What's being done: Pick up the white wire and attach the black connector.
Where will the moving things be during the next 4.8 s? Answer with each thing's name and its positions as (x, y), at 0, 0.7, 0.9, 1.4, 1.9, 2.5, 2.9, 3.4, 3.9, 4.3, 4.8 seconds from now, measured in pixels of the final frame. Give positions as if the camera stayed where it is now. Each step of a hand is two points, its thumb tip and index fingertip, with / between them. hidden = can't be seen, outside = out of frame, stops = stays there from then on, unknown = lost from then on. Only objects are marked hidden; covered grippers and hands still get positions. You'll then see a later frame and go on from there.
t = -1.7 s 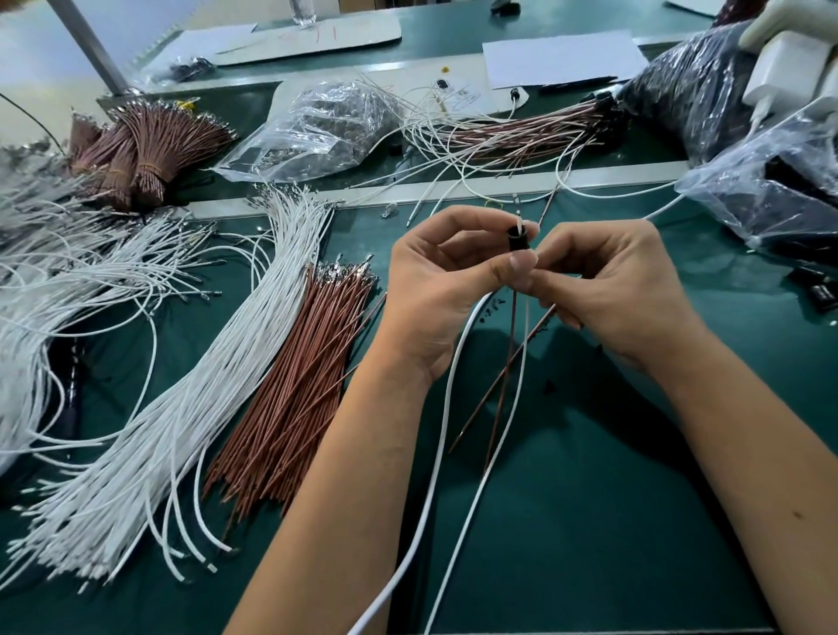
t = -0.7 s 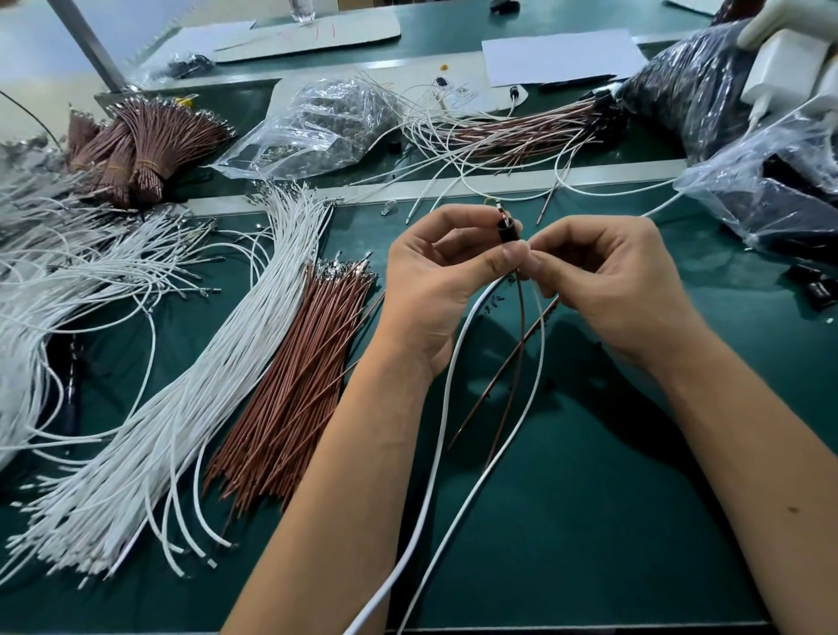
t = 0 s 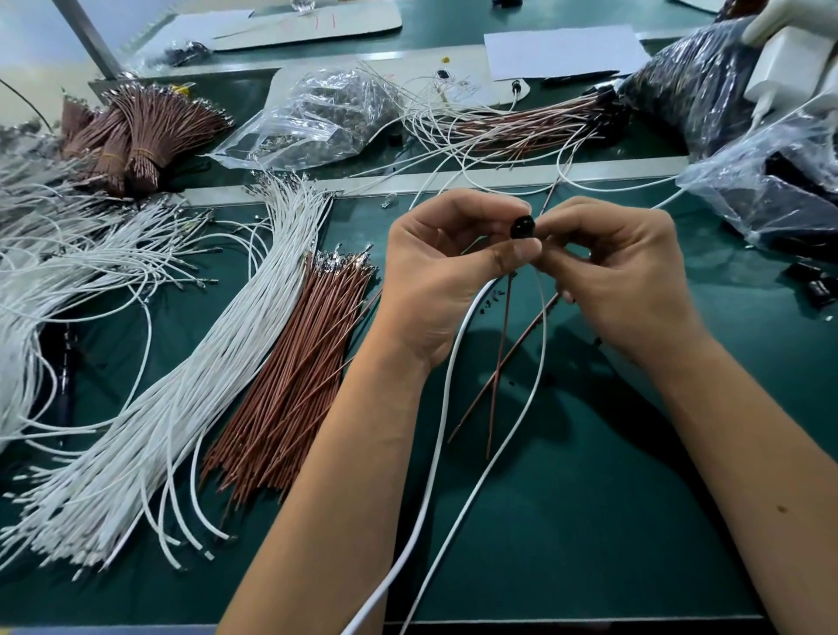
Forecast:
black connector with white and brown wires: (522, 228) (531, 229) (528, 229) (530, 232) (526, 232) (503, 215) (471, 216) (406, 203) (502, 237) (520, 247) (522, 257)
left hand: (532, 262)/(520, 222) (536, 267)/(525, 216) (533, 264)/(523, 217) (534, 268)/(524, 229) (535, 264)/(531, 228) (517, 237)/(503, 225) (484, 225)/(469, 222) (423, 210)/(410, 214) (513, 259)/(493, 249) (516, 271)/(510, 251) (516, 274)/(509, 256)
right hand: (516, 248)/(521, 236) (518, 249)/(526, 234) (520, 247)/(529, 232) (516, 247)/(527, 242) (511, 253)/(523, 255) (502, 259)/(511, 278) (476, 274)/(485, 288) (456, 228)/(451, 227) (538, 232)/(538, 218) (538, 226)/(540, 230) (533, 242)/(540, 248)

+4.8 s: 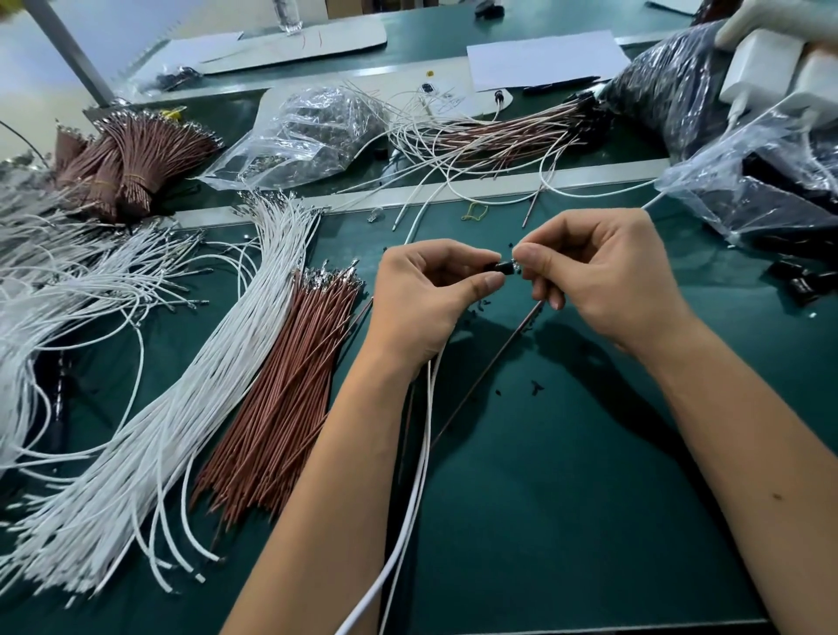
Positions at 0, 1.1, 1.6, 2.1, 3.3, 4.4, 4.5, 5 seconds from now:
black connector with white and brown wires: (503, 267) (504, 260) (501, 254) (500, 259) (516, 255) (506, 258) (506, 259) (500, 233)
left hand: (498, 284)/(491, 267) (498, 278)/(488, 268) (497, 270)/(486, 260) (502, 277)/(489, 266) (507, 279)/(501, 268) (506, 274)/(494, 271) (505, 275)/(494, 273) (501, 257)/(489, 251)
right hand: (512, 252)/(520, 258) (515, 248)/(510, 259) (515, 243)/(504, 249) (511, 247)/(498, 253) (525, 234)/(510, 251) (507, 241)/(514, 256) (506, 241)/(515, 259) (520, 239)/(501, 216)

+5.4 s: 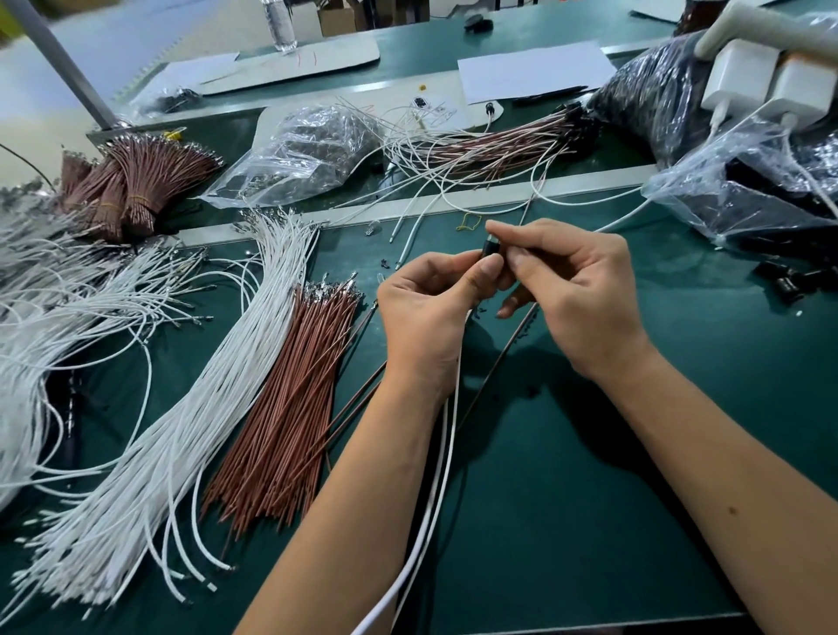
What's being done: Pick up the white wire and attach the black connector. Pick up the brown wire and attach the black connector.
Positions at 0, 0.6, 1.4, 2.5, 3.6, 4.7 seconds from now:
black connector with white and brown wires: (491, 247) (520, 249) (581, 99) hidden hidden hidden
handful of black connectors: hidden hidden hidden hidden (833, 256) (732, 273)
left hand: (493, 270)/(484, 265) (519, 274)/(498, 262) (458, 142)/(446, 140) (328, 253)/(334, 246) (792, 279)/(791, 254) (726, 278)/(720, 267)
right hand: (512, 253)/(493, 225) (525, 226)/(505, 243) (584, 82)/(587, 91) (366, 299)/(363, 278) (818, 281)/outside (749, 273)/(722, 270)

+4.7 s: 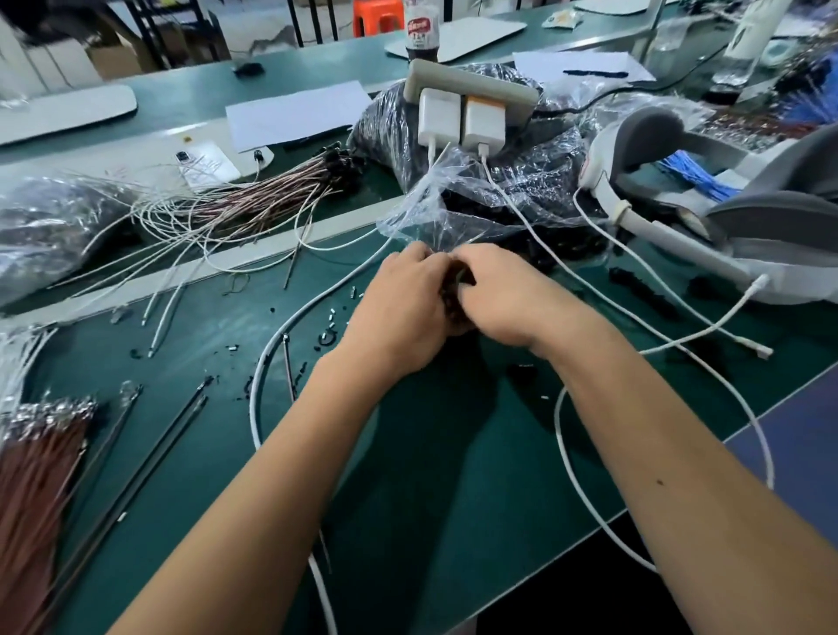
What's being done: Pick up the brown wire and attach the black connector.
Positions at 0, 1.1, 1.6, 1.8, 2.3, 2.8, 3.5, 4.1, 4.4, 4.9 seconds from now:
brown wire with metal terminal: (291, 386) (291, 386) (291, 386) (291, 386) (291, 386) (291, 386) (291, 386) (291, 386) (291, 386) (274, 437)
handful of black connectors: (454, 291) hidden hidden hidden (174, 352) (144, 368) (167, 378) (188, 387) stops
dark brown wire: (131, 482) (131, 482) (131, 482) (131, 482) (131, 482) (131, 482) (131, 482) (71, 466) (107, 318) (1, 369)
left hand: (447, 297)/(448, 286) (329, 312)/(349, 296) (363, 269)/(370, 265) (304, 268)/(310, 266) (95, 325)/(78, 329) outside/(17, 337) (0, 359)/(11, 351) outside (102, 315)/(136, 357) (21, 325)/(26, 367)
right hand: (465, 288)/(448, 289) (412, 278)/(419, 270) (414, 277)/(410, 272) (334, 274)/(353, 265) (167, 363)/(197, 333) (168, 383)/(146, 379) (163, 448)/(159, 446) (91, 410)/(81, 418) (148, 297)/(145, 293) (252, 382)/(238, 383)

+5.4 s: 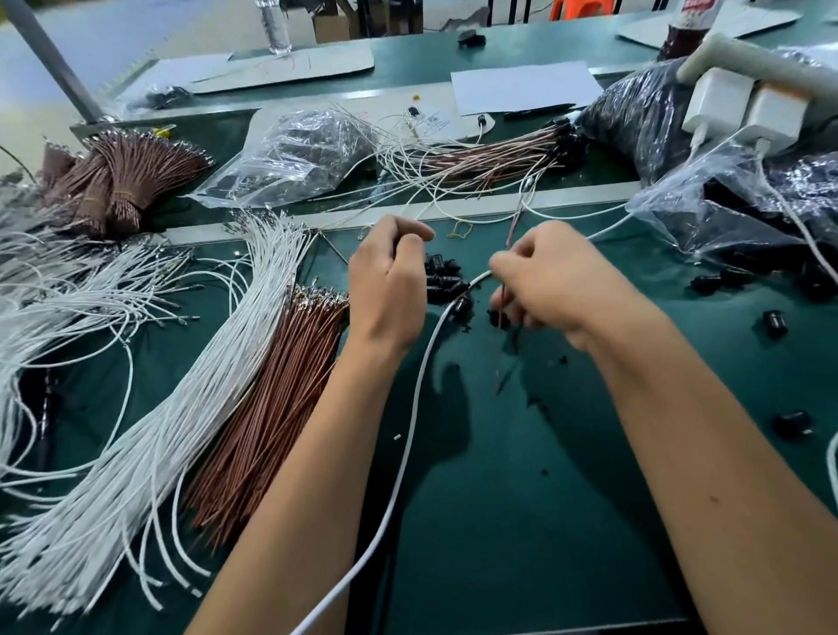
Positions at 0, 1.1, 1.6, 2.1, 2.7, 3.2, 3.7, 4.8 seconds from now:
brown wire with metal terminal: (505, 281) (573, 212) (577, 216) (576, 215) (580, 222) (585, 235) (581, 236) (589, 212)
small black connector: hidden (434, 267) (462, 265) (466, 251) (472, 251) (464, 250) (476, 247) (487, 254)
left hand: (412, 243)/(431, 245) (433, 274)/(446, 236) (465, 280)/(464, 243) (463, 259)/(455, 257) (463, 247)/(461, 249) (456, 247)/(453, 246) (474, 263)/(466, 244) (475, 257)/(480, 261)
right hand: (498, 264)/(503, 288) (512, 232)/(508, 234) (506, 233)/(506, 234) (510, 231)/(510, 232) (497, 238)/(496, 235) (484, 244)/(487, 239) (500, 238)/(498, 236) (511, 232)/(515, 216)

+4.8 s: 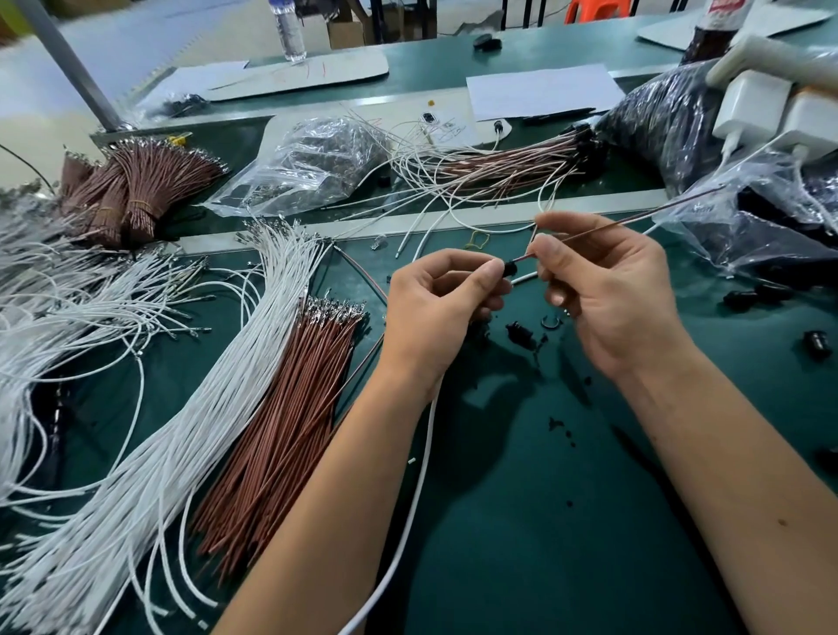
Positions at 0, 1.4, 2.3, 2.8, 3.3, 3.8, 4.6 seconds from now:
brown wire with metal terminal: (615, 224) (493, 320) (516, 358) (530, 371) (524, 376) (541, 366) (542, 363)
small black connector: (507, 268) (469, 264) (487, 272) (475, 259) (474, 267) (473, 261) (461, 252)
left hand: (495, 271)/(499, 276) (465, 255)/(466, 254) (490, 273)/(479, 257) (474, 274)/(466, 257) (478, 272)/(465, 263) (478, 277)/(463, 254) (466, 268)/(453, 248)
right hand: (533, 245)/(537, 229) (480, 294)/(477, 314) (490, 304)/(488, 318) (494, 315)/(491, 328) (483, 295)/(482, 312) (486, 297)/(489, 314) (488, 307)/(484, 323)

